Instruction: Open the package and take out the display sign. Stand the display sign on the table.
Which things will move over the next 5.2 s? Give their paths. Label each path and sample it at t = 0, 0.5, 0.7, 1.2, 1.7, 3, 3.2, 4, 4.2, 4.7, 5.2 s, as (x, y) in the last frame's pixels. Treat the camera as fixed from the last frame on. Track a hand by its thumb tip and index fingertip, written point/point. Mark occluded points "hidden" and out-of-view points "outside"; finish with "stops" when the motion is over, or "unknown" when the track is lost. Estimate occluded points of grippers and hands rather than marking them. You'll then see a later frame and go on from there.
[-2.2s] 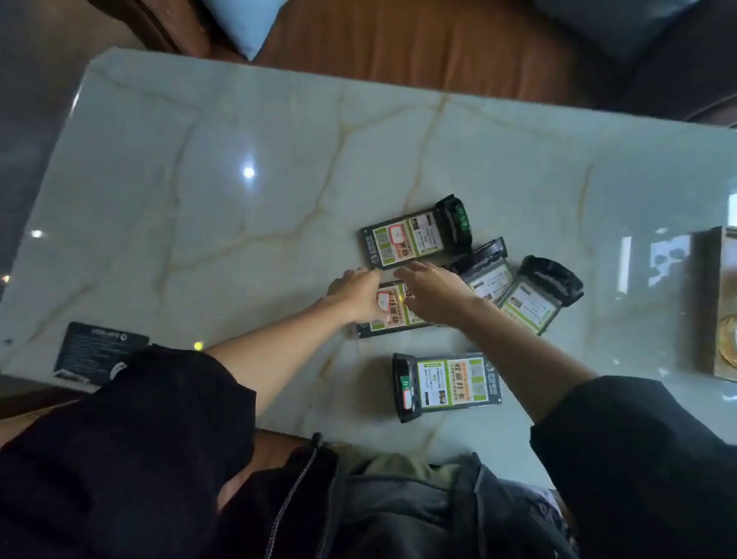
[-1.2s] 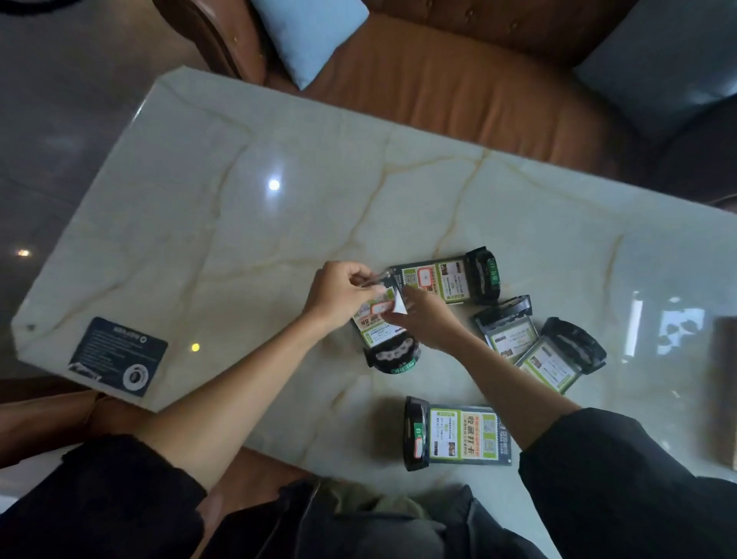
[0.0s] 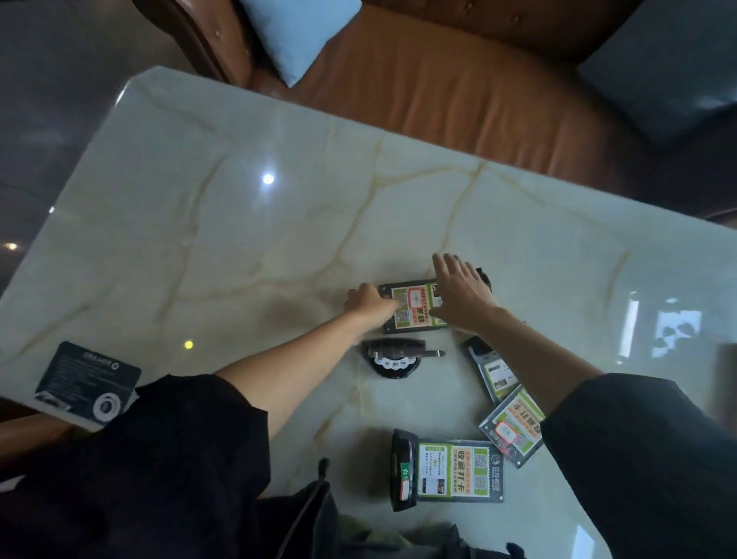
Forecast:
acrylic display sign with black base: (424, 304) (434, 300) (444, 288) (463, 289) (471, 320) (467, 311) stops
acrylic display sign with black base: (518, 422) (518, 422) (518, 422) (518, 422) (518, 422) (610, 388) (645, 364) (635, 356) stops
acrylic display sign with black base: (495, 370) (495, 370) (495, 370) (495, 370) (495, 370) (495, 370) (495, 370) (495, 370) (495, 370) (508, 381) (532, 340)
left hand: (407, 302)/(387, 307) (409, 303)/(397, 292) (404, 282)/(402, 264) (462, 258)/(469, 248) (476, 314)/(487, 301) (578, 418)/(569, 414) (636, 380)/(627, 375) (538, 375)/(537, 381) (515, 397)/(504, 399) (511, 412)/(499, 402) (536, 353)/(527, 360)
right hand: (431, 312)/(437, 254) (449, 293)/(440, 275) (455, 270)/(449, 261) (494, 273)/(482, 277) (530, 340)/(520, 305) (621, 438)/(608, 431) (685, 386)/(679, 380) (697, 392)/(670, 406) (562, 417)/(567, 409) (546, 432)/(546, 427) (593, 367)/(584, 368)

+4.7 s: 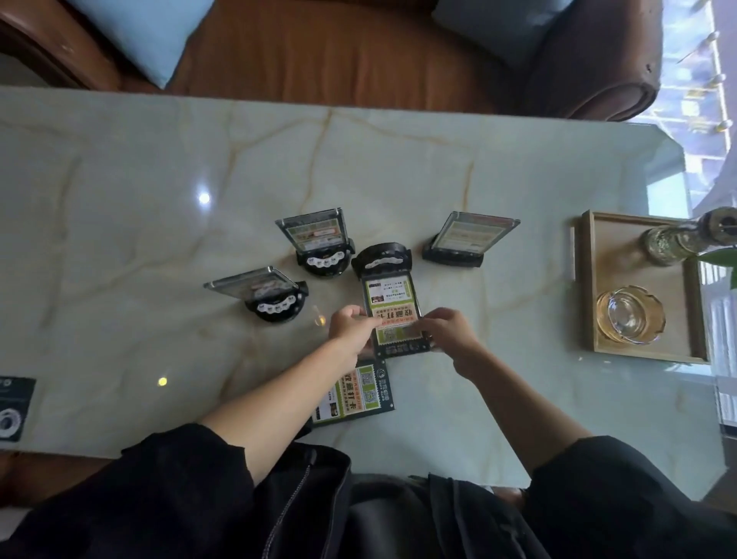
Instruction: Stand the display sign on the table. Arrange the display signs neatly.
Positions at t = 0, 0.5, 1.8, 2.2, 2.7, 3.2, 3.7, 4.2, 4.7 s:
acrylic display sign with black base: (468, 239) (468, 239) (468, 239) (468, 239) (468, 239) (468, 239) (468, 239) (460, 242) (512, 234)
acrylic display sign with black base: (391, 300) (385, 250) (381, 243) (381, 243) (381, 243) (381, 243) (381, 243) (390, 244) (434, 246)
acrylic display sign with black base: (351, 394) (351, 394) (340, 395) (340, 375) (368, 302) (368, 313) (363, 309) stops
left hand: (380, 318)/(370, 314) (371, 254)/(367, 263) (345, 375)/(344, 355) (338, 351)/(338, 347) (349, 302)/(338, 300) (366, 305)/(358, 290) (411, 207)/(408, 180) (384, 233)/(395, 232) (439, 230)/(442, 231)
right hand: (414, 327)/(417, 324) (419, 251)/(412, 255) (364, 412)/(357, 416) (363, 372)/(367, 372) (384, 294)/(388, 294) (408, 307)/(399, 296) (489, 220)/(486, 201) (491, 232)/(480, 217) (556, 203)/(541, 206)

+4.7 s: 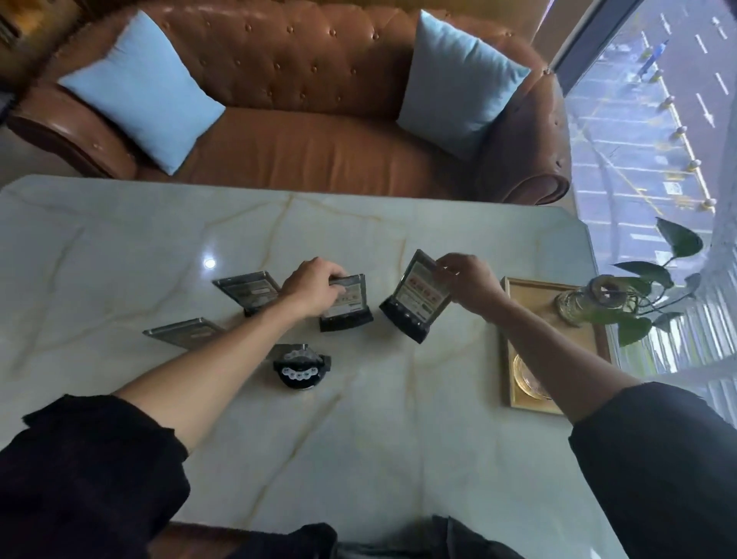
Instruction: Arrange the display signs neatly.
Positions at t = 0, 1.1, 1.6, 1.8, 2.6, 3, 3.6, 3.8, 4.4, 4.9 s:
acrylic display sign with black base: (419, 295) (448, 337) (444, 335) (451, 317) (557, 185) (564, 201) stops
acrylic display sign with black base: (346, 303) (402, 320) (405, 337) (393, 327) (480, 195) (507, 195) (508, 187) stops
left hand: (343, 290)/(347, 290) (386, 300)/(393, 300) (420, 315)/(397, 316) (392, 304)/(392, 300) (490, 165)/(501, 165) (512, 162)/(522, 163) (515, 155)/(526, 156) (516, 158)/(525, 157) (511, 158)/(502, 145) (340, 247)/(331, 233)
right hand: (438, 269)/(431, 272) (456, 319)/(450, 311) (465, 313)/(456, 306) (468, 287)/(464, 286) (596, 152)/(584, 151) (603, 167)/(585, 161) (605, 162)/(588, 160) (602, 166)/(590, 162) (588, 138)/(584, 117) (394, 244)/(402, 207)

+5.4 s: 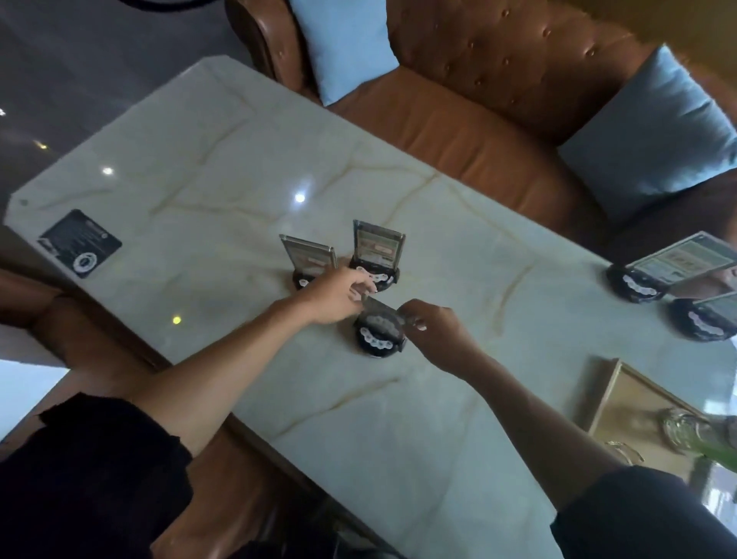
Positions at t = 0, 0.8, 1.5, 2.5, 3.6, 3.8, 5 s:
acrylic display sign with black base: (309, 259) (309, 259) (309, 259) (309, 259) (387, 215) (430, 196) (482, 184)
acrylic display sign with black base: (377, 254) (377, 254) (377, 254) (377, 254) (466, 214) (510, 201) (536, 207)
acrylic display sign with black base: (382, 325) (532, 264) (588, 238) (597, 231) stops
left hand: (362, 307)/(372, 295) (539, 231)/(541, 231) (597, 211)/(600, 211) (387, 179)/(381, 161) (390, 189)/(399, 187) (439, 166)/(448, 161) (524, 138)/(526, 132)
right hand: (406, 328)/(397, 316) (595, 243)/(582, 238) (649, 231)/(640, 216) (416, 219)/(438, 181) (497, 187)/(485, 179) (543, 173)/(533, 166) (582, 186)/(581, 168)

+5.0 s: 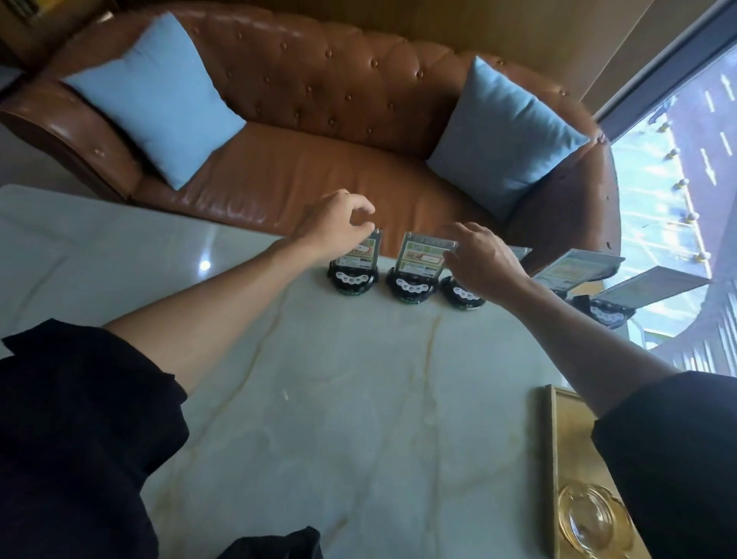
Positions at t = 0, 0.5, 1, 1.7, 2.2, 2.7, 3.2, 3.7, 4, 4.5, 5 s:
acrylic display sign with black base: (633, 296) (633, 296) (633, 296) (626, 298) (641, 298) (650, 296) (667, 287) stops
acrylic display sign with black base: (570, 273) (570, 273) (570, 273) (576, 285) (601, 287) (606, 286) (591, 283) stops
acrylic display sign with black base: (472, 286) (472, 286) (472, 286) (472, 286) (472, 286) (472, 286) (472, 286) (472, 286) (472, 286) (483, 275) (519, 270)
left hand: (372, 224)/(373, 212) (511, 228)/(500, 165) (645, 286)/(628, 208) (594, 265)/(599, 262) (614, 267)/(622, 267) (612, 266)/(620, 265) (619, 261)/(623, 244) (582, 222)/(575, 205) (500, 239)/(496, 214) (483, 251)/(490, 247) (519, 242)/(527, 243)
right hand: (450, 251)/(442, 229) (590, 262)/(603, 211) (699, 282)/outside (689, 286)/(670, 269) (699, 286)/(675, 270) (696, 282)/(676, 271) (686, 280)/(680, 257) (673, 234)/(676, 206) (558, 244)/(560, 207) (520, 251)/(510, 248) (561, 247)/(548, 243)

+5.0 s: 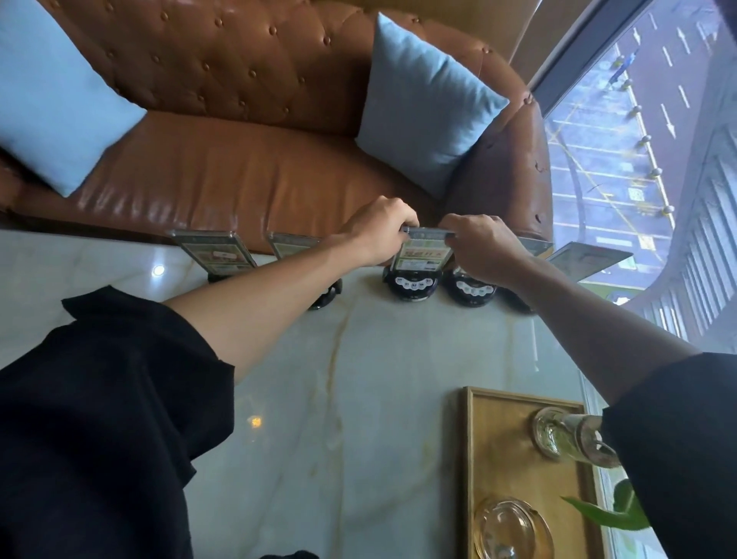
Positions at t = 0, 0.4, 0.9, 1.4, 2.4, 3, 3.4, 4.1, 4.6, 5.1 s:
acrylic display sign with black base: (219, 254) (219, 254) (219, 254) (219, 254) (219, 254) (219, 254) (219, 254) (223, 266) (272, 247) (288, 245)
acrylic display sign with black base: (306, 263) (306, 263) (306, 263) (306, 263) (330, 255) (342, 253) (338, 252) (270, 255) stops
left hand: (402, 233)/(415, 232) (407, 234)/(420, 233) (411, 230)/(423, 229) (376, 227)/(375, 207) (315, 227)/(329, 228) (333, 225)/(345, 224) (330, 229)/(335, 220) (183, 250)/(189, 235) (231, 225)/(239, 221) (255, 217)/(263, 215)
right hand: (454, 233)/(443, 229) (460, 235)/(447, 230) (463, 234)/(450, 230) (426, 228)/(432, 194) (365, 224)/(358, 224) (383, 223)/(378, 223) (375, 228)/(378, 219) (223, 244)/(219, 223) (281, 212)/(276, 215) (305, 215)/(301, 218)

